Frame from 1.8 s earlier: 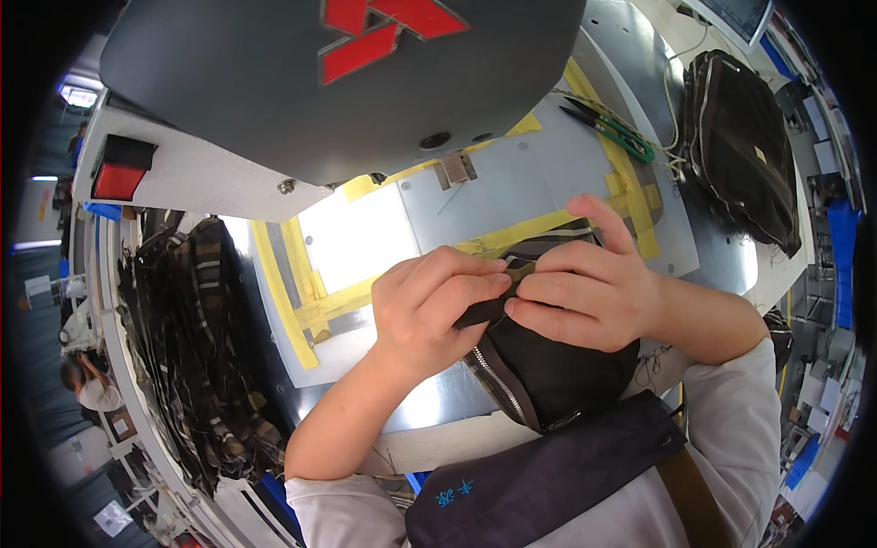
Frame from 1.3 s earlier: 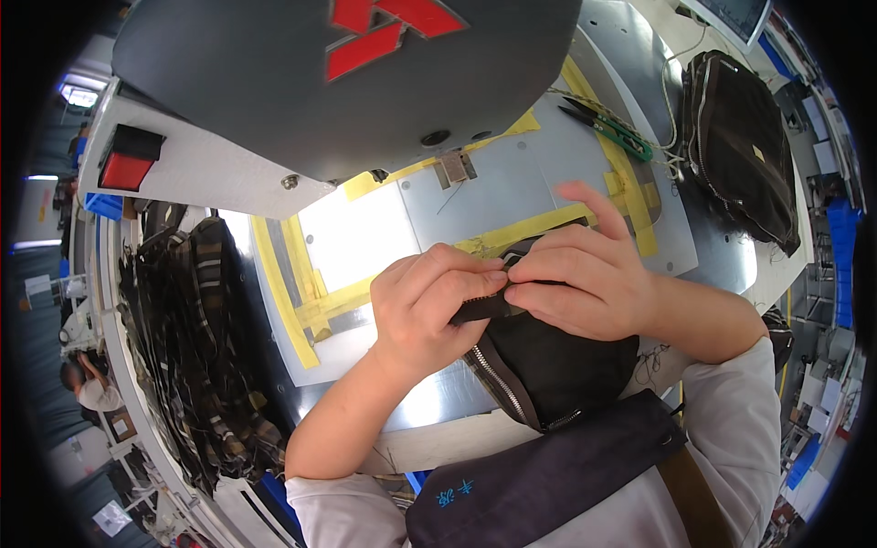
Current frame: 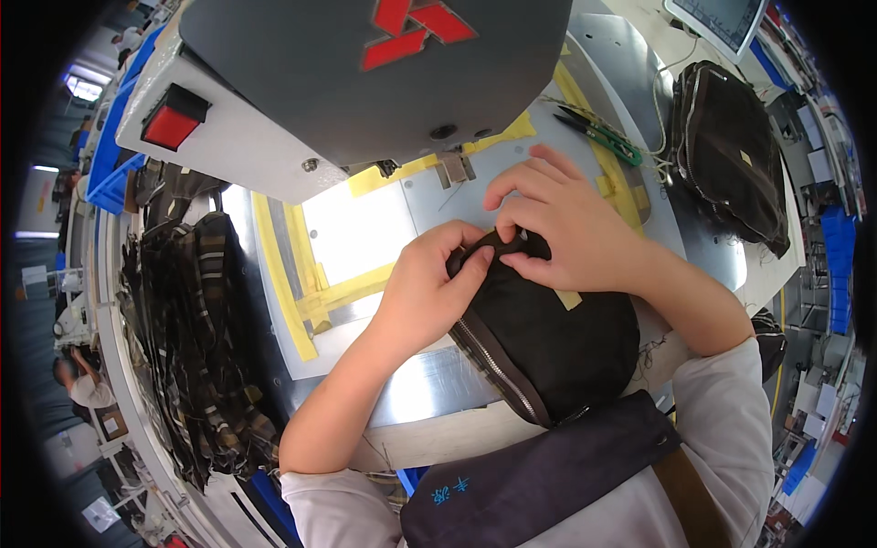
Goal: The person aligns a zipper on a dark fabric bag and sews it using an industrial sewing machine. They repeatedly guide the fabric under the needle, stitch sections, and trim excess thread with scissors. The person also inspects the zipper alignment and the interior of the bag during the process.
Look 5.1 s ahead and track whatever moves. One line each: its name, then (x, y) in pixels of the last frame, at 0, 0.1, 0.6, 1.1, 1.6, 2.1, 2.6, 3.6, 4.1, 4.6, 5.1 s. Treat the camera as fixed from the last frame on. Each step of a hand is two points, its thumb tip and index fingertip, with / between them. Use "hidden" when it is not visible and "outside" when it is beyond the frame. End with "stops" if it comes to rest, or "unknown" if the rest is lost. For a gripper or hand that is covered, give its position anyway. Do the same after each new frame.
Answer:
left hand: (484, 256)/(481, 251) (486, 260)/(483, 254) (485, 250)/(483, 236) (497, 243)/(489, 232) (495, 245)/(487, 226) (500, 254)/(486, 226) (494, 273)/(501, 249) (496, 283)/(488, 276) (498, 283)/(498, 267) (493, 287)/(494, 271) (491, 299)/(497, 281)
right hand: (516, 255)/(510, 237) (521, 258)/(520, 242) (520, 255)/(521, 251) (519, 253)/(523, 243) (518, 232)/(529, 220) (514, 243)/(526, 226) (531, 280)/(532, 275) (533, 302)/(532, 294) (532, 296)/(531, 287) (535, 299)/(528, 297) (536, 307)/(539, 304)

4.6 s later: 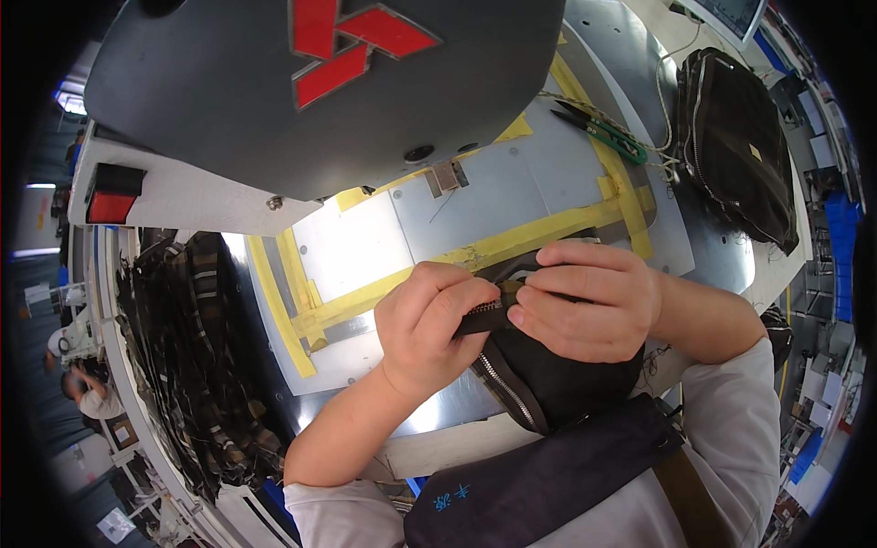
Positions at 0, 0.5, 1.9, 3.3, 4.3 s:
dark fabric zippered bag: (558, 360) (557, 361) (539, 346) (548, 357) (532, 345)
left hand: (490, 300)/(489, 287) (489, 313)/(493, 298) (492, 276)/(471, 274) (477, 287)/(484, 273) (485, 279)/(468, 273)
right hand: (534, 314)/(526, 314) (534, 324)/(538, 321) (496, 265)/(504, 251) (519, 301)/(514, 298) (487, 254)/(498, 251)

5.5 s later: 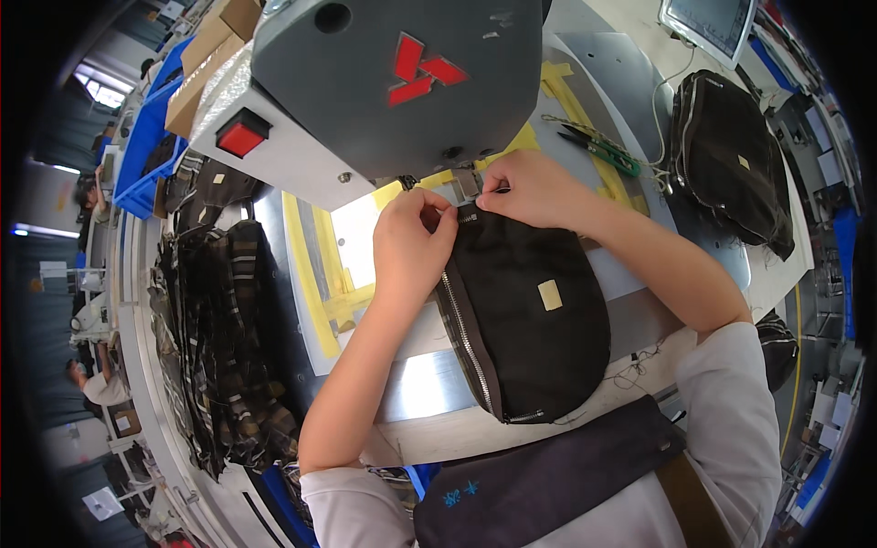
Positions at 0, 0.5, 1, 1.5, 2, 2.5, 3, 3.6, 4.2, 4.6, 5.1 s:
dark fabric zippered bag: (523, 312) (521, 290) stops
left hand: (449, 213)/(441, 217) (451, 186)/(441, 186) (450, 182)/(443, 180) (441, 221)/(464, 198) (432, 221)/(453, 198) (438, 226)/(463, 202) (472, 230)/(477, 192) (479, 232)/(478, 190) (477, 245)/(478, 206) (464, 241)/(469, 203) (460, 236)/(467, 201)
right hand: (481, 205)/(495, 198) (482, 179)/(490, 176) (482, 175)/(485, 173) (485, 178)/(491, 182) (489, 182)/(502, 189) (485, 178)/(492, 177) (483, 168)/(489, 161) (497, 169)/(505, 163) (507, 206)/(501, 192) stops

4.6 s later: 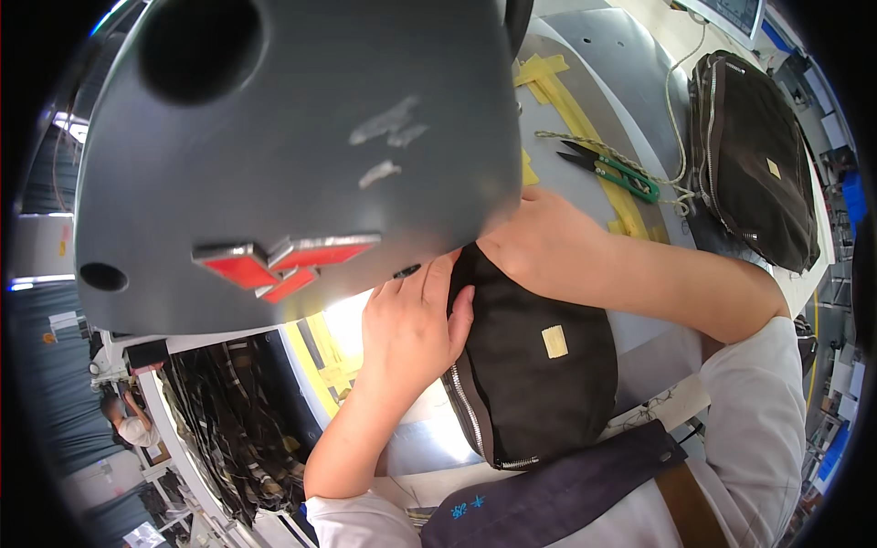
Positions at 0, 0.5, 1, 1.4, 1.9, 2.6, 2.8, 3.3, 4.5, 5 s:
left hand: (455, 294)/(456, 252) (451, 288)/(455, 249) (455, 287)/(457, 246) (457, 290)/(457, 250) (456, 291)/(457, 253) (455, 287)/(456, 249) (454, 282)/(454, 246) (450, 270)/(450, 234) (451, 291)/(465, 258) (453, 291)/(465, 259)
right hand: (506, 256)/(494, 239) (506, 251)/(495, 234) (508, 250)/(502, 233) (512, 251)/(504, 235) (511, 250)/(505, 236) (509, 246)/(504, 234) (507, 244)/(502, 232) (503, 233)/(495, 220) (513, 255)/(500, 235) (513, 254)/(501, 234)

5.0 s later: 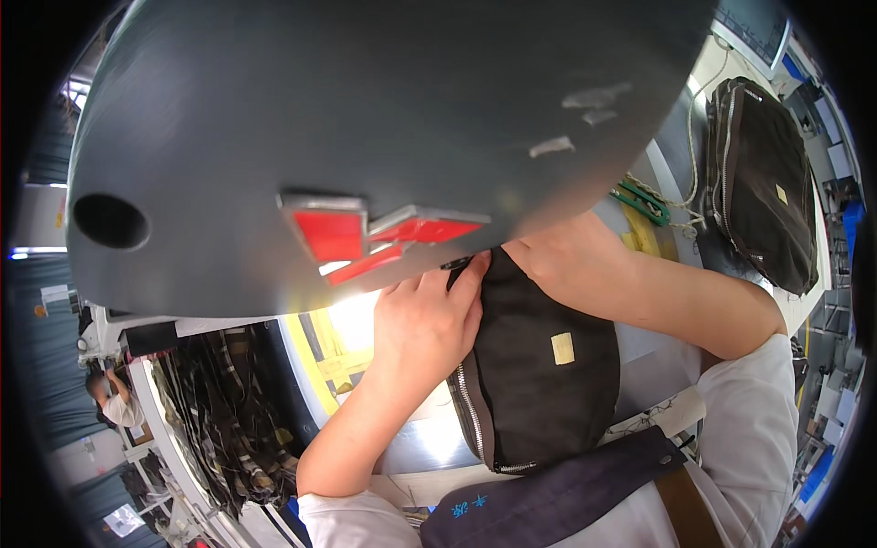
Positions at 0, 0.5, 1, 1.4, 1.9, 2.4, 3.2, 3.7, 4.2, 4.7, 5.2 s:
dark fabric zippered bag: (539, 353) (539, 354) (535, 343) (534, 344) (563, 380) (550, 404) (546, 406) (541, 407) (555, 417) (548, 419) (546, 419)
green thread snips: (633, 197) (633, 197) (633, 197) (633, 197) (633, 197) (634, 180) (581, 255) (527, 255) (554, 231) stops
left hand: (465, 289)/(481, 258) (467, 283)/(483, 253) (461, 267)/(477, 237) (462, 271)/(477, 239) (487, 298)/(490, 268) (494, 350)/(496, 319) (503, 343)/(501, 316) (501, 346)/(501, 319) (506, 345)/(498, 312) (509, 350)/(499, 341) (506, 354)/(502, 344)
right hand: (529, 256)/(518, 236) (529, 254)/(514, 230) (524, 234)/(513, 214) (522, 238)/(507, 213) (545, 287)/(520, 281) (642, 206)/(639, 182) (568, 272)/(573, 239) (520, 288)/(535, 262) (519, 337)/(529, 323) (517, 323)/(528, 325) (519, 318)/(527, 322)

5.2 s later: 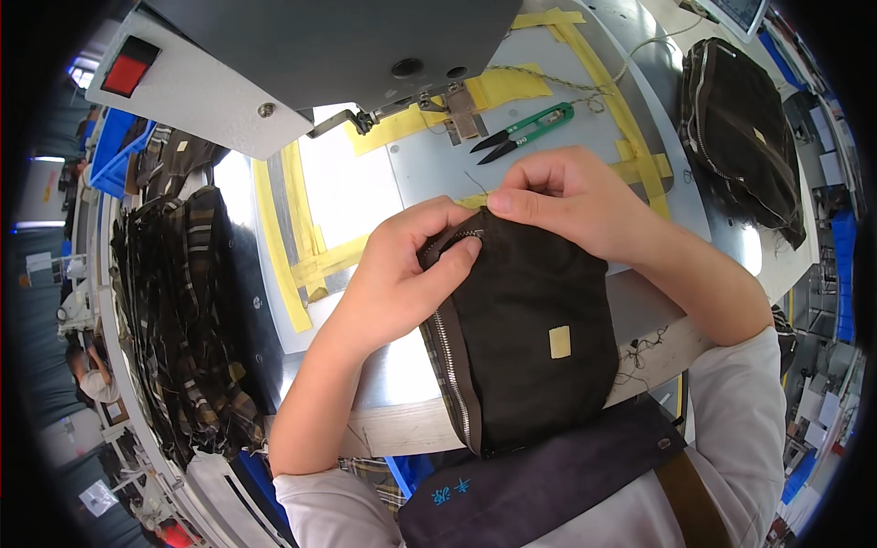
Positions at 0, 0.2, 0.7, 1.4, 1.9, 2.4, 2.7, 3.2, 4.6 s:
dark fabric zippered bag: (522, 330) (522, 330) (521, 328) (523, 350) (524, 354) (524, 353) (530, 332) (535, 352) (530, 335)
left hand: (475, 247)/(471, 242) (477, 247)/(471, 246) (476, 242)/(469, 237) (458, 276)/(469, 264) (464, 290)/(466, 279) (460, 280)/(476, 256) (499, 310)/(486, 293) (493, 281)/(482, 285) (489, 266)/(490, 254)
right hand: (488, 200)/(499, 220) (488, 203)/(502, 222) (493, 203)/(503, 218) (527, 283)/(528, 283) (528, 296)/(530, 296) (522, 296)/(535, 295) (535, 248)/(550, 255) (526, 306)/(534, 298) (514, 263)/(505, 241)

